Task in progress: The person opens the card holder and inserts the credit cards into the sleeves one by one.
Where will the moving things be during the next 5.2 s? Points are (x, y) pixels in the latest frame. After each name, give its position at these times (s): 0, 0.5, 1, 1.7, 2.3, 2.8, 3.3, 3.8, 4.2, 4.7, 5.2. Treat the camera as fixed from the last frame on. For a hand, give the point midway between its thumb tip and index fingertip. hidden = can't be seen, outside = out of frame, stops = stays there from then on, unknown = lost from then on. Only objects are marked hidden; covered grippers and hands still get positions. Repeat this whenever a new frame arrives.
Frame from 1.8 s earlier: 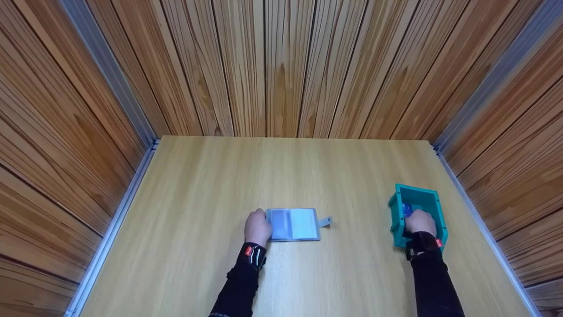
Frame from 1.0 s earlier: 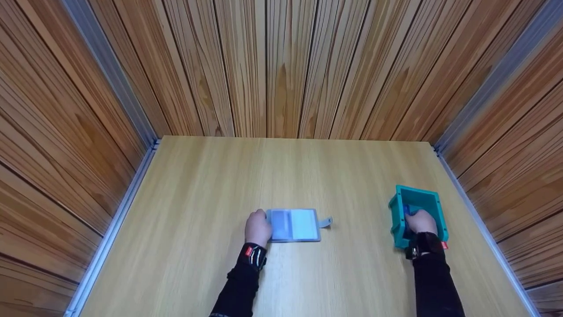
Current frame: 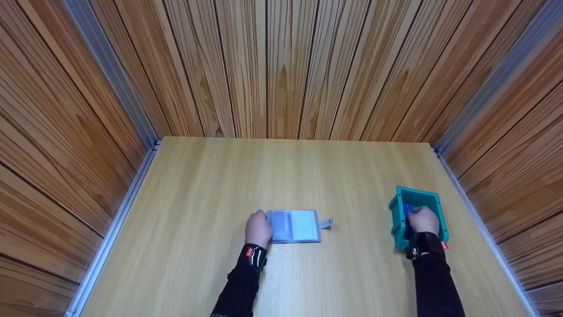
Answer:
blue credit card: (407, 212) (407, 211) (407, 211) (411, 207) (420, 197) (404, 186) (372, 184) (345, 188) (330, 196) (317, 204) (306, 214)
right hand: (417, 213) (417, 213) (417, 213) (426, 207) (436, 198) (420, 187) (388, 185) (360, 189) (345, 196) (332, 204) (320, 214)

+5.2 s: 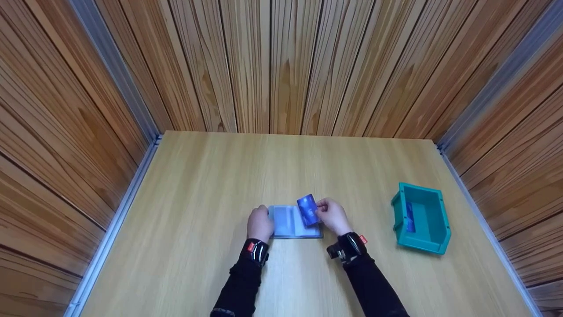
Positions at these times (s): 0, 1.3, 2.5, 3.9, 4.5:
blue credit card: (308, 210) (298, 217) (291, 219) (284, 220) (284, 220)
right hand: (322, 210) (312, 217) (303, 220) (297, 220) (301, 215)

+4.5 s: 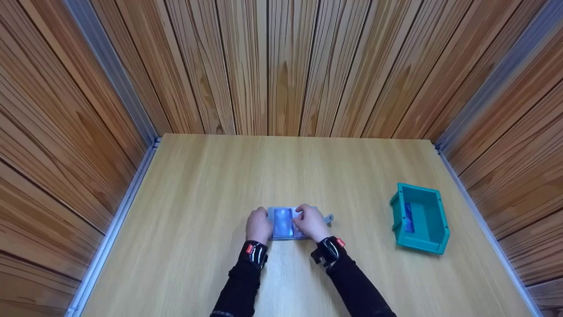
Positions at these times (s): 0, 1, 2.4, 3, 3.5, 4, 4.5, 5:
right hand: (300, 217) (325, 205) (379, 200) (395, 199) (411, 202) (419, 210) (419, 216) (418, 218)

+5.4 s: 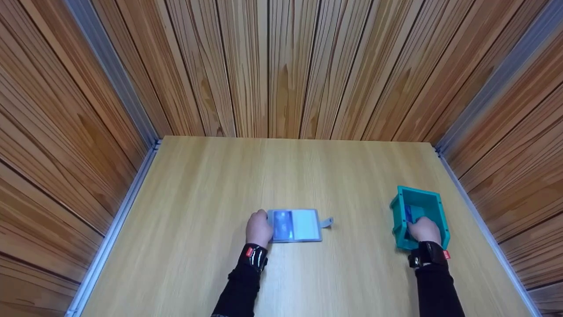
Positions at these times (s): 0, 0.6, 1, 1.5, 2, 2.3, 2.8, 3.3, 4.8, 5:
blue credit card: (408, 216) (408, 215) (409, 215) (409, 214) (409, 212) (409, 211) (409, 211) (410, 211) (422, 198) (418, 196)
right hand: (416, 227) (416, 226) (417, 226) (419, 220) (418, 218) (418, 215) (419, 215) (425, 213) (437, 203) (434, 200)

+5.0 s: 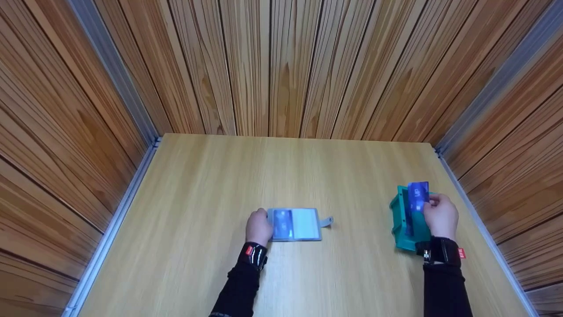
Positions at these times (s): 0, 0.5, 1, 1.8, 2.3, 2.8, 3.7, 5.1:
blue credit card: (418, 196) (406, 192) (389, 191) (367, 191) (352, 192) (333, 196) (313, 201) (297, 208)
left hand: (272, 222) (272, 222) (271, 222) (272, 221) (272, 222) (272, 222) (276, 214) (293, 206)
right hand: (434, 201) (421, 196) (404, 194) (381, 196) (366, 197) (347, 199) (328, 204) (310, 212)

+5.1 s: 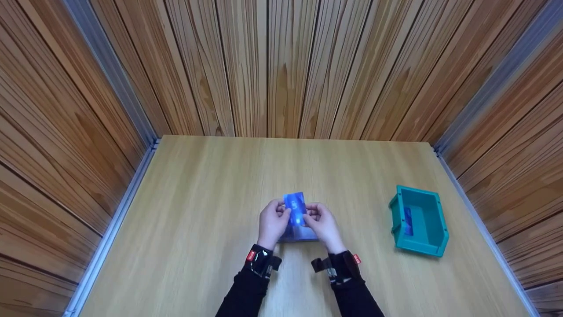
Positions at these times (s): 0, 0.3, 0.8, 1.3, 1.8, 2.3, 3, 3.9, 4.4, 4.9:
blue credit card: (296, 209) (295, 209) (295, 210) (293, 212) (291, 214) (291, 217) (288, 221) stops
left hand: (292, 207) (292, 208) (292, 207) (290, 209) (288, 211) (287, 214) (286, 217) stops
right hand: (309, 212) (309, 214) (309, 214) (318, 214) (322, 216) (321, 221) stops

